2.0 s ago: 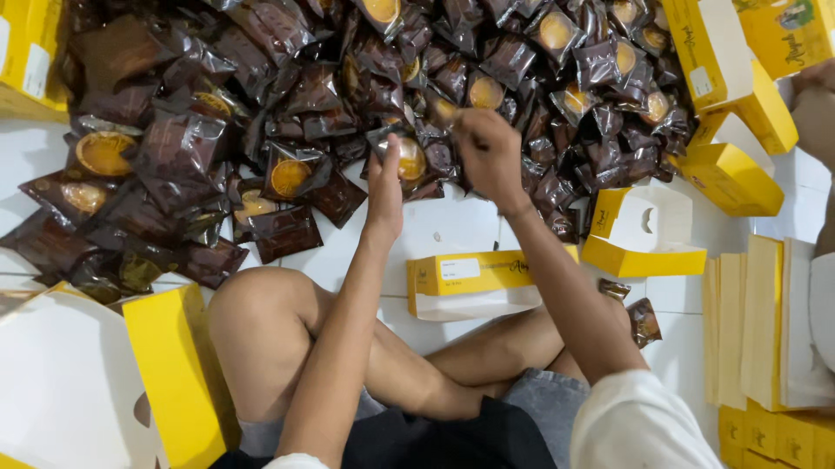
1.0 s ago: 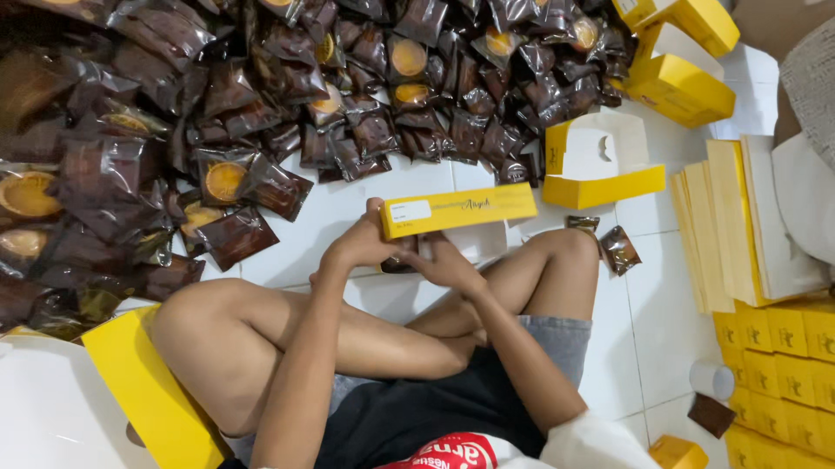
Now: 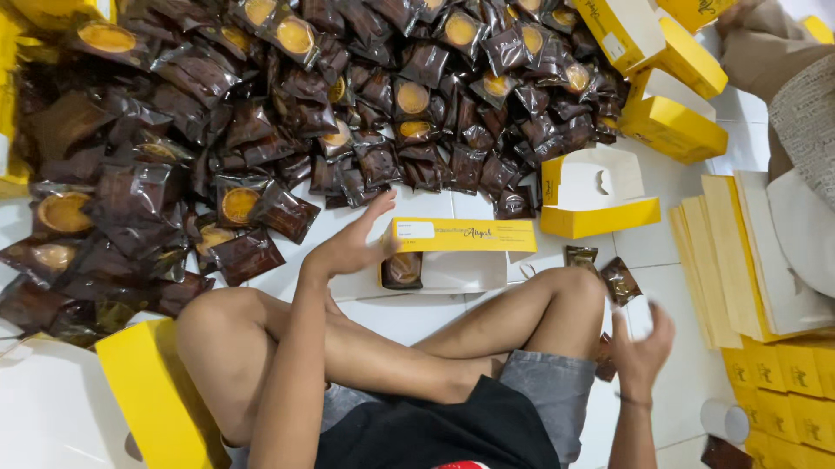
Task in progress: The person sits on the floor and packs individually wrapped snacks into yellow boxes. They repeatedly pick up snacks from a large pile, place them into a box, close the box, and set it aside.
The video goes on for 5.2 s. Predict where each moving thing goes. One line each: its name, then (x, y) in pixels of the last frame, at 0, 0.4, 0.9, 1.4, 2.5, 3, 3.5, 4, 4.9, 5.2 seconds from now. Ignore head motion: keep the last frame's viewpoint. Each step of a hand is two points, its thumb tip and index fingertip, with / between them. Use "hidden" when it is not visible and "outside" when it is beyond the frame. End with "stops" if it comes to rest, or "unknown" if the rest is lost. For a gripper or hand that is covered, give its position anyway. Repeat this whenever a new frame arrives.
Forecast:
bunch of brown wrapped pies: hidden (377, 154) (352, 165) (370, 171) (458, 266) (441, 279) stops
bunch of brown wrapped pies: hidden hidden hidden hidden hidden (375, 165) (376, 169) (366, 193) (369, 166) (399, 182)
left hand: (411, 248)/(396, 197) (381, 183)/(381, 176) (361, 165)/(355, 165) (372, 165)/(367, 162) (427, 275)/(394, 218) (368, 175)/(364, 172) (395, 189)/(383, 183) (359, 177)/(356, 180) (367, 185)/(355, 155) (347, 180)/(363, 167)
right hand: (611, 322)/(645, 308) (411, 165)/(416, 114) (409, 149)/(411, 142) (442, 209)/(425, 172) (459, 258)/(473, 245) (409, 214)/(415, 191) (419, 199)/(413, 158) (407, 190)/(405, 145) (383, 170)/(381, 156) (422, 177)/(452, 147)

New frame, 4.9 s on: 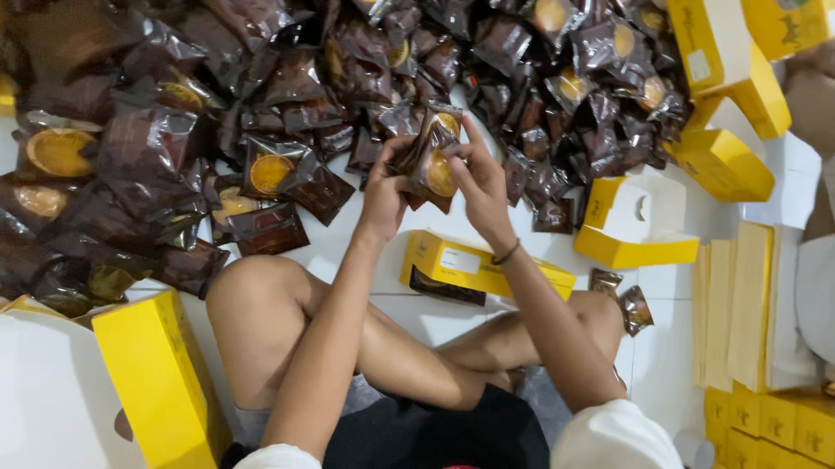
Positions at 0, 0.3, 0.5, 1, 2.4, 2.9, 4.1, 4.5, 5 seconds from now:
yellow snack box: (483, 270) (483, 270) (483, 270) (483, 270) (501, 262) (481, 248) hidden hidden hidden
yellow snack box: (633, 223) (633, 223) (633, 223) (633, 223) (633, 223) (633, 223) (633, 223) (624, 232) (486, 264)
bunch of brown wrapped pies: (432, 163) (465, 190) (478, 206) (441, 216) (528, 285) hidden hidden hidden hidden
left hand: (421, 181)/(417, 145) (408, 176)/(426, 162) (417, 186)/(441, 175) (460, 226)/(448, 180) (436, 279)/(451, 240) (399, 270)/(430, 245) (478, 221)/(471, 200) (507, 263)/(497, 212) (453, 278)/(465, 225)
right hand: (452, 175)/(451, 157) (494, 192)/(537, 166) (518, 218)/(530, 199) (490, 200)/(488, 181) (504, 290)/(520, 271) (562, 288)/(555, 257) (563, 125)/(577, 134) (565, 273)/(584, 256) (530, 267)/(526, 239)

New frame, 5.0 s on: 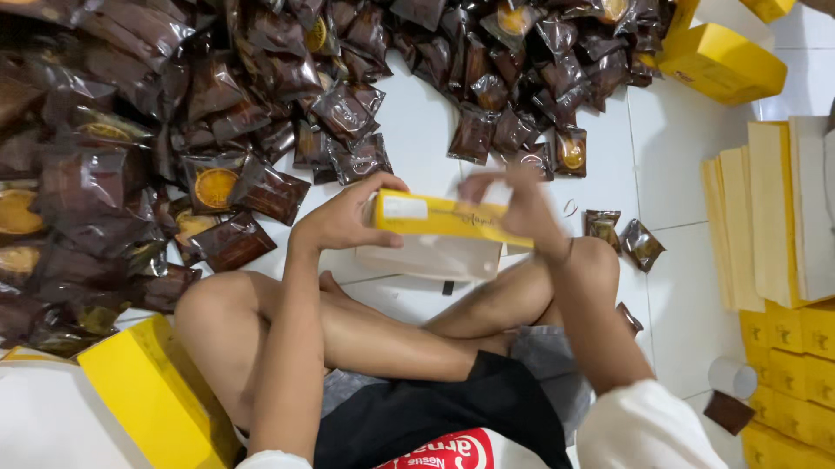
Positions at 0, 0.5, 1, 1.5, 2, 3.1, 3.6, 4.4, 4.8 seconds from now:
yellow snack box: (446, 232) (429, 257) (429, 257) (429, 257) (429, 257) (444, 242) (431, 255) stops
bunch of brown wrapped pies: (502, 130) (479, 67) (424, 143) (408, 138) (389, 167) (382, 281) stops
bunch of brown wrapped pies: hidden hidden (385, 212) (385, 212) (385, 212) (385, 212) (375, 184) (363, 145) (368, 179)
left hand: (401, 254)/(407, 198) (406, 164)/(407, 154) (305, 124)/(250, 118) (404, 175)/(386, 123) (355, 144)/(387, 137) (386, 265)/(400, 213) (412, 207)/(399, 168) (369, 138)/(370, 143) (369, 162)/(378, 140)
right hand: (466, 228)/(460, 200) (484, 91)/(511, 57) (442, 152)/(452, 111) (427, 123)/(445, 86) (396, 166)/(423, 108) (476, 209)/(467, 183) (404, 197)/(388, 149) (447, 98)/(444, 89) (392, 192)/(389, 163)

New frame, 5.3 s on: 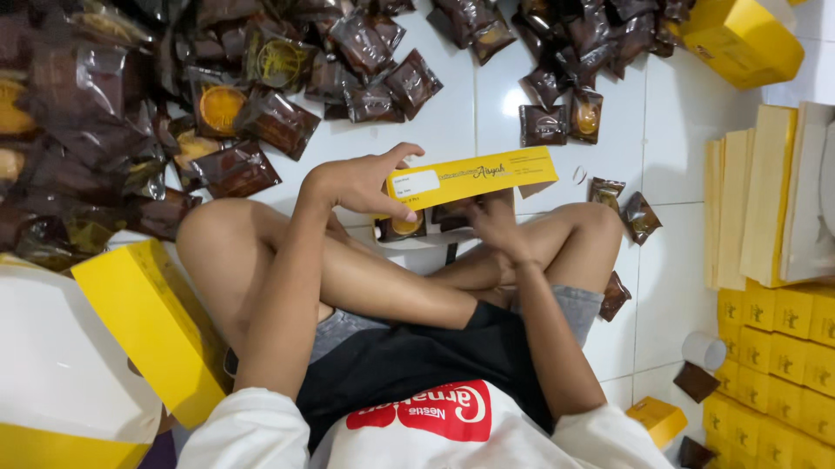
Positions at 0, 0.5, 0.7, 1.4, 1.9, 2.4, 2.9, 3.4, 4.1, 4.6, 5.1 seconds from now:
yellow snack box: (467, 189) (453, 208) (453, 208) (453, 208) (453, 208) (453, 208) (453, 208) (470, 209) (455, 196) (469, 176) (449, 159)
bunch of brown wrapped pies: (564, 121) (564, 121) (580, 100) (435, 98) (435, 78) (458, 95) (505, 169) (502, 241) (498, 218) (531, 208) (531, 208)
left hand: (417, 230)/(424, 164) (455, 125)/(459, 108) (451, 134)/(457, 105) (451, 94)/(438, 84) (452, 92)/(437, 81) (472, 117)/(466, 100) (439, 153)/(448, 158) (496, 217)/(481, 202) (391, 213)/(428, 169) (424, 211)/(426, 142) (369, 179)/(396, 140)
right hand: (463, 205)/(463, 199) (552, 134)/(560, 123) (542, 120)/(548, 95) (512, 100)/(540, 55) (549, 86)/(554, 79) (476, 48)/(481, 43) (578, 188)/(578, 168) (509, 241)/(512, 219) (474, 202)/(483, 187) (431, 222)/(442, 192) (549, 174)/(543, 145)

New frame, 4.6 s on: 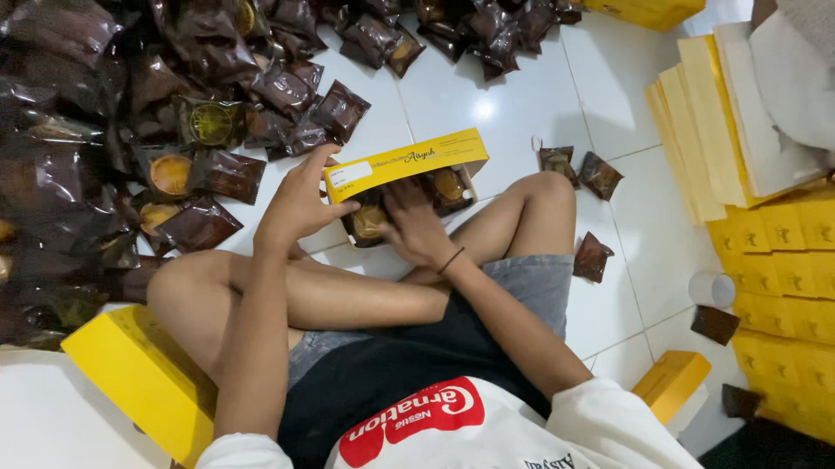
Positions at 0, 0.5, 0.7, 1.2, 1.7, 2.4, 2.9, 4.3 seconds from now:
yellow snack box: (407, 180) (390, 171) (386, 185) (399, 163) outside hidden hidden hidden
yellow snack box: hidden hidden (570, 135) (570, 135) (570, 135) (419, 173) (405, 216) (376, 199)
bunch of brown wrapped pies: hidden hidden hidden (329, 108) (329, 108) (329, 108) (329, 108) (285, 104)
left hand: (356, 217)/(340, 156) (310, 205)/(323, 165) (362, 241)/(341, 191) (393, 195)/(388, 138) (357, 166)/(342, 142) (401, 162)/(397, 143) (343, 135)/(332, 112) (231, 92)/(232, 76)
right hand: (375, 228)/(380, 199) (475, 156)/(455, 131) (444, 229)/(431, 179) (459, 161)/(465, 143) outside (397, 217)/(401, 178) (451, 233)/(429, 223) (319, 105)/(295, 60)

